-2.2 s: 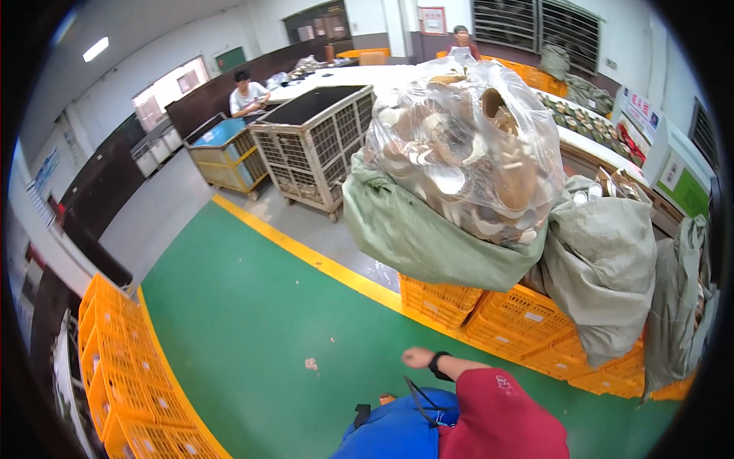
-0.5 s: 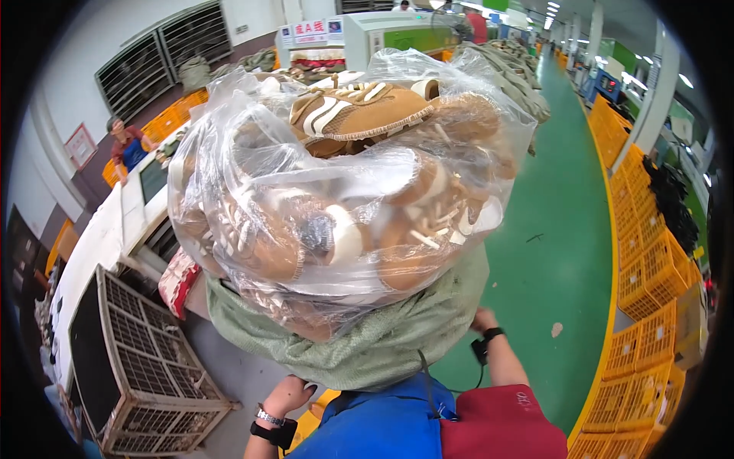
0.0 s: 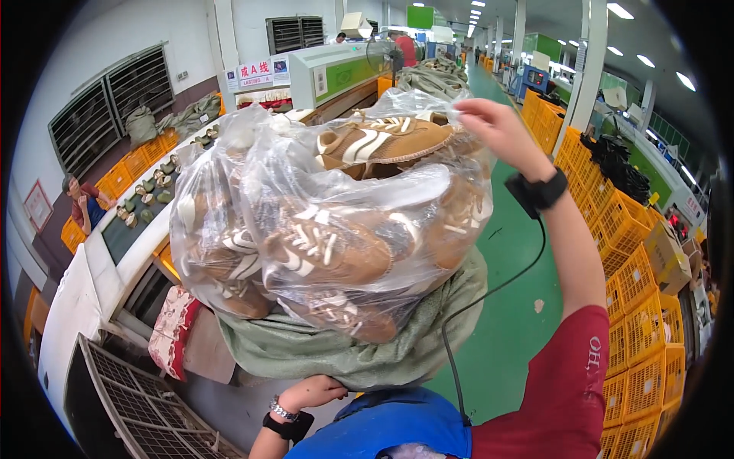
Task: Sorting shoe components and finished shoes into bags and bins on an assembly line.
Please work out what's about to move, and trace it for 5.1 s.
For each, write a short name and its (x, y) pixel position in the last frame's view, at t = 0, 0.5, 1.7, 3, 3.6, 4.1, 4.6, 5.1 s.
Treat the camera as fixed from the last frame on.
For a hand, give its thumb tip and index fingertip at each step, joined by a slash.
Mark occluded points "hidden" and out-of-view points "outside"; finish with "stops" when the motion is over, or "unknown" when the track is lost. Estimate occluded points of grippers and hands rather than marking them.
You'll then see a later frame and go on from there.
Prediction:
clear plastic bag of brown shoes: (220, 218) (220, 218) (220, 218) (220, 218) (227, 236) (232, 232) (171, 238) (126, 275)
brown sneaker with white stripes: (384, 141) (383, 149) (374, 165) (396, 172) (395, 168) hidden hidden hidden
left hand: (346, 393)/(347, 395) (307, 396)/(311, 382) (270, 222)/(360, 215) (194, 324)/(201, 310) (177, 412)/(178, 404) (151, 348)/(154, 342) (162, 320)/(175, 317) (107, 297)/(113, 293)
right hand: (468, 125)/(460, 113) (431, 173)/(422, 131) (452, 115)/(433, 69) (390, 175)/(373, 154) (215, 151)/(226, 143) (222, 167)/(246, 157) (166, 132)/(172, 132) (114, 200)/(112, 201)

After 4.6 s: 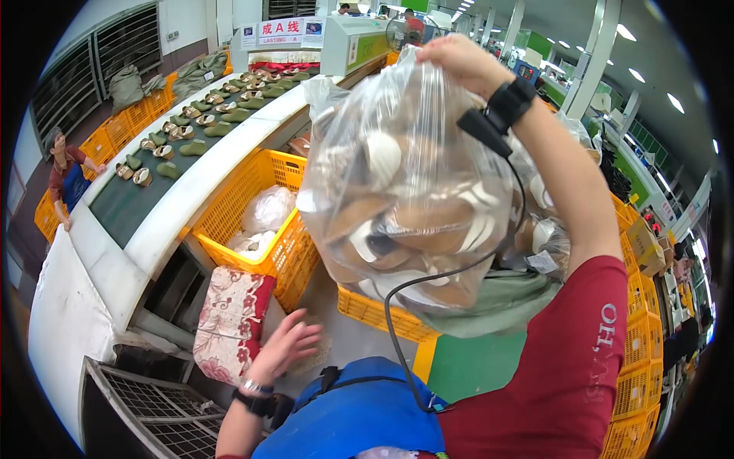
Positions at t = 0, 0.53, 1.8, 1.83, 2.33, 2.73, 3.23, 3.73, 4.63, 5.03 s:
clear plastic bag of brown shoes: (407, 195) (159, 284) (167, 307) (166, 307) (150, 295) (147, 290) (138, 272) (135, 228) (50, 208) (30, 235)
left hand: (300, 324)/(307, 314) (143, 308)/(154, 298) (179, 300)/(178, 296) (179, 301)/(178, 296) (174, 303)/(172, 299) (125, 315)/(131, 318) (110, 339)/(107, 332) (91, 323)/(86, 317) unknown
right hand: (415, 54)/(413, 58) (215, 128)/(218, 128) (175, 288)/(187, 282) (175, 289)/(186, 283) (171, 258)/(173, 249) (196, 279)/(194, 274) (227, 230)/(221, 228) (202, 185)/(199, 184) (60, 90)/(61, 83) (64, 209)/(62, 206)

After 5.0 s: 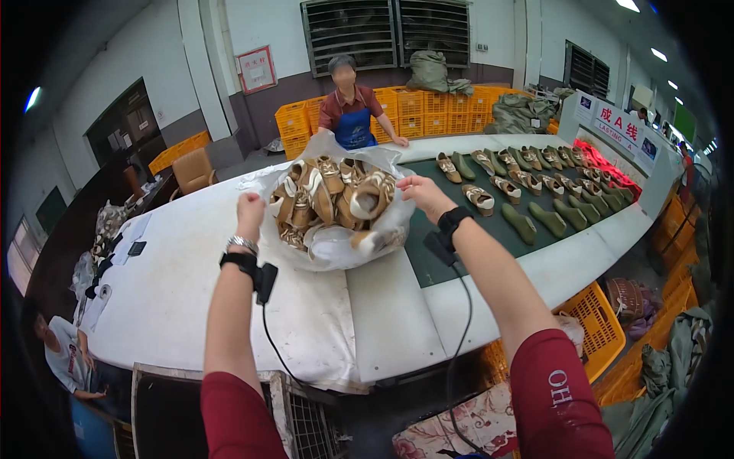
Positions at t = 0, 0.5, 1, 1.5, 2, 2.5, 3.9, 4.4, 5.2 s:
clear plastic bag of brown shoes: (333, 207) (337, 207) (450, 173) stops
clear plastic bag of brown shoes: hidden hidden hidden hidden hidden hidden hidden (640, 433) (616, 334)
left hand: (265, 196)/(261, 192) (307, 201)/(300, 190) (550, 424)/(554, 414) unknown
right hand: (405, 194)/(400, 185) (519, 347)/(512, 340) outside unknown

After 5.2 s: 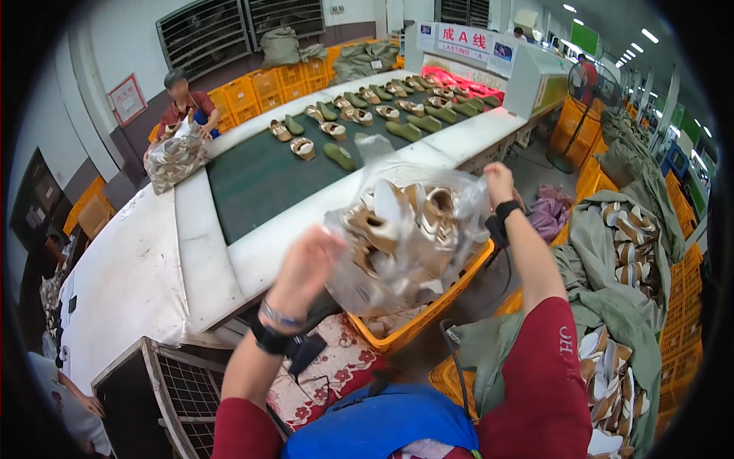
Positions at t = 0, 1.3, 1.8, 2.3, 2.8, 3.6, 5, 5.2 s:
clear plastic bag of brown shoes: (407, 235) (403, 263) stops
stool with red floral cushion: (327, 373) (279, 399) (296, 386) (283, 359) (315, 327) (303, 354) hidden hidden
left hand: (325, 234)/(327, 235) (294, 458)/(283, 447) outside (171, 447)/(162, 433) (153, 385)/(150, 370) (161, 347)/(168, 334) (245, 315)/(223, 296) (246, 313)/(224, 293)
right hand: (488, 172)/(483, 171) (350, 380)/(349, 382) (332, 401)/(334, 402) (283, 383)/(285, 386) (279, 354)/(280, 357) (284, 309)/(282, 306) (345, 306)/(357, 304) (344, 304)/(355, 298)

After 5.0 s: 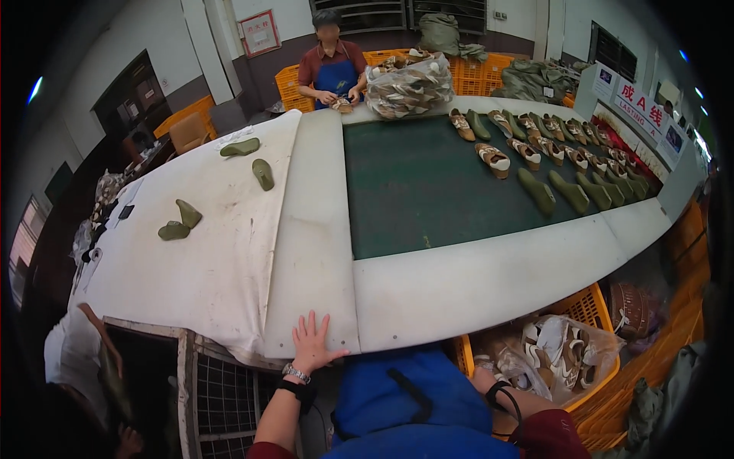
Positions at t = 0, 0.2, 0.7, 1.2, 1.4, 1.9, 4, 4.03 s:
left hand: (347, 353)/(326, 317) (349, 352)/(329, 315) (349, 361)/(339, 325) stops
right hand: (464, 379)/(475, 379) (463, 376)/(475, 371) (460, 378)/(474, 381) (460, 354)/(473, 355) (450, 349)/(463, 349) (442, 324)/(454, 322) (424, 346)/(431, 330) (415, 347)/(420, 329)

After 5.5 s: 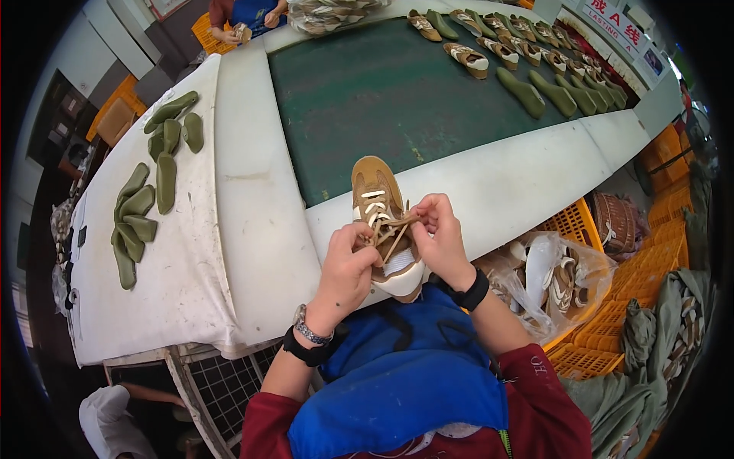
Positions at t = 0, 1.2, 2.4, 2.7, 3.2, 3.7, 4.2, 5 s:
brown sneaker with white stripes: (385, 227) (405, 235) stops
green shoe last: (193, 132) (193, 132) (193, 132) (193, 136) (247, 134) (326, 136) (340, 141) hidden
left hand: (365, 261)/(378, 257) (116, 137)/(118, 125) (186, 186)/(168, 181) (194, 146)/(180, 140) (240, 150)/(230, 142) (332, 149)/(317, 130) (345, 163)/(337, 144) (393, 255)/(381, 230)
right hand: (415, 222)/(417, 210) (495, 210)/(496, 196) (504, 217)/(507, 209) (505, 218)/(508, 211) (496, 222)/(498, 207) (479, 215)/(484, 201) (471, 201)/(474, 197) (464, 196)/(468, 193)

